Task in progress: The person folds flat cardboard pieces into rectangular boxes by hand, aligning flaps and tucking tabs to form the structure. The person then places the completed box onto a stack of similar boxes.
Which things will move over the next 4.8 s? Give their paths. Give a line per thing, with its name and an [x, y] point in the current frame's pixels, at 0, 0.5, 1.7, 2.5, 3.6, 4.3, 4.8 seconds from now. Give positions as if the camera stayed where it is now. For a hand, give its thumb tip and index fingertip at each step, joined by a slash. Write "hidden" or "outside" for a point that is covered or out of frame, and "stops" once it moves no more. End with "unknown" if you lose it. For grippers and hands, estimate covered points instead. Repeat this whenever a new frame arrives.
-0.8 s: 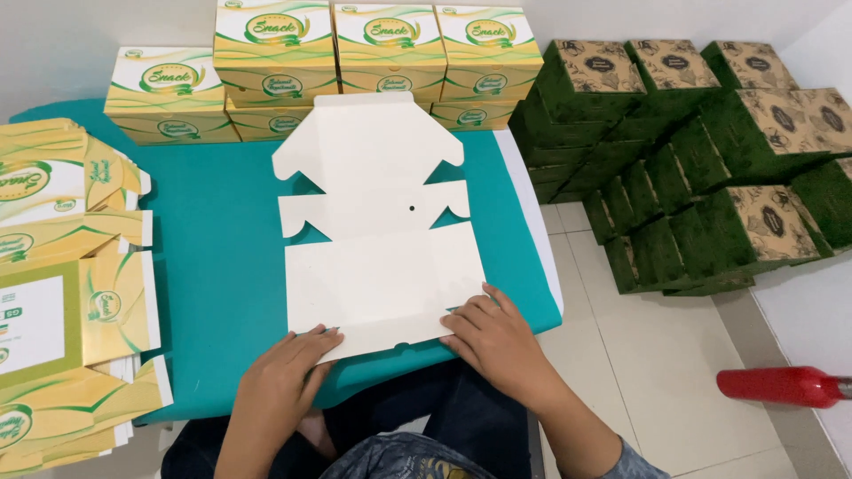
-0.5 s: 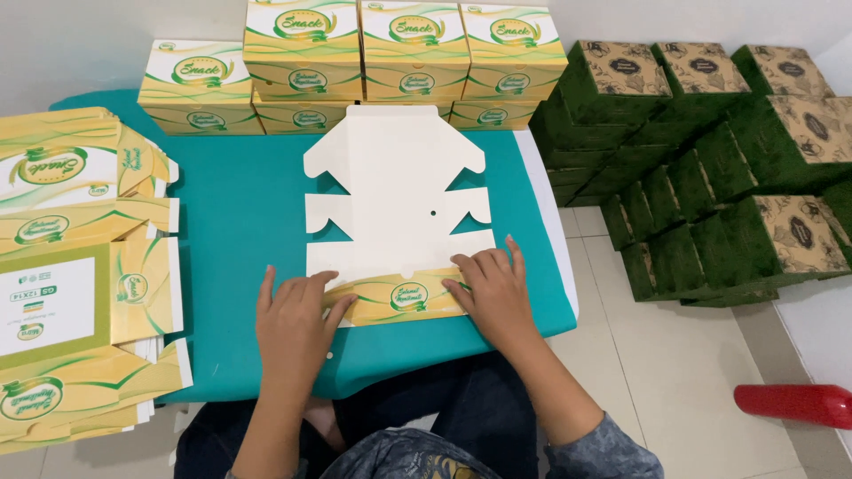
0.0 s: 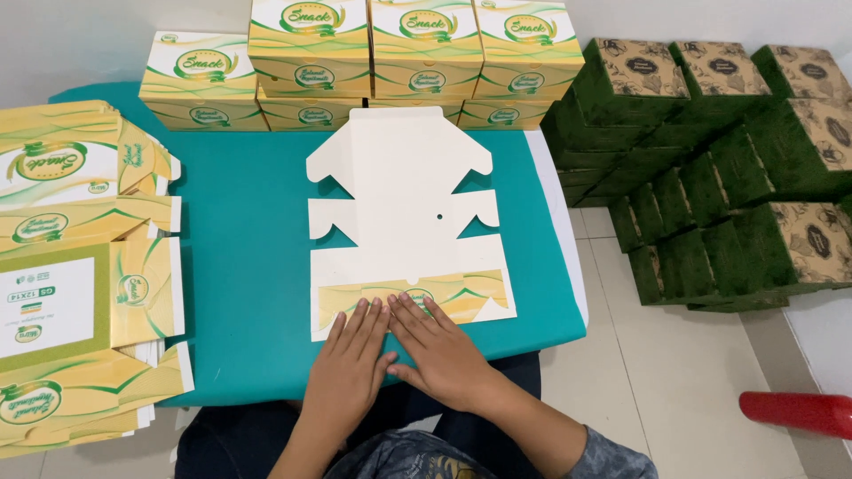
yellow and white cardboard snack box blank: [406, 224] [401, 224] [415, 263] [417, 261] [416, 259] [414, 276] [402, 260]
left hand: [391, 348]/[386, 306] [401, 368]/[400, 317] [350, 404]/[349, 315] [355, 294]/[314, 248] [360, 335]/[310, 284] [323, 316]/[291, 270] [327, 333]/[299, 289]
right hand: [387, 366]/[382, 311] [457, 364]/[471, 303] [488, 341]/[501, 337] [397, 328]/[391, 286] [502, 321]/[522, 272] [521, 324]/[534, 262] [490, 278]/[509, 253]

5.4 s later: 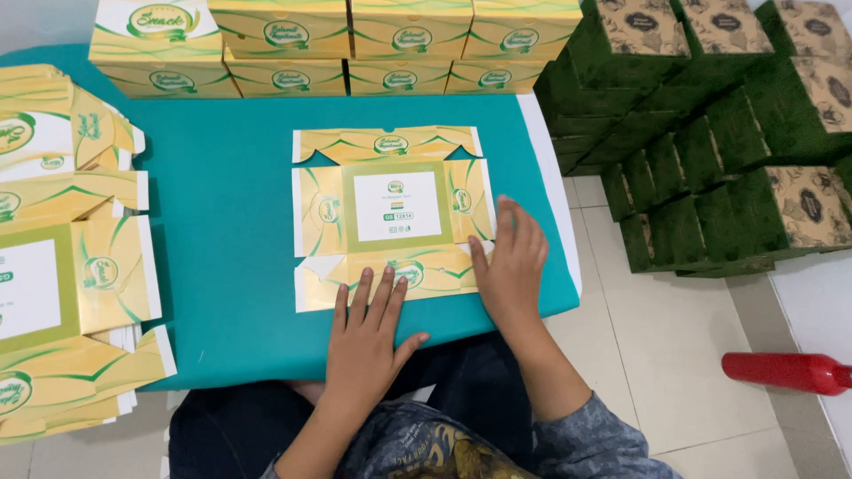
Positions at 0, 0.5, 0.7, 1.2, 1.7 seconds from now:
yellow and white cardboard snack box blank: [393, 217] [392, 222] [392, 220] [395, 215] [433, 175]
left hand: [429, 339]/[406, 281] [405, 350]/[383, 287] [400, 346]/[380, 287] [401, 353]/[374, 289] [349, 352]/[299, 304]
right hand: [465, 247]/[492, 208] [438, 337]/[444, 278] [466, 301]/[462, 257] [479, 205]/[472, 196] [465, 268]/[423, 250]

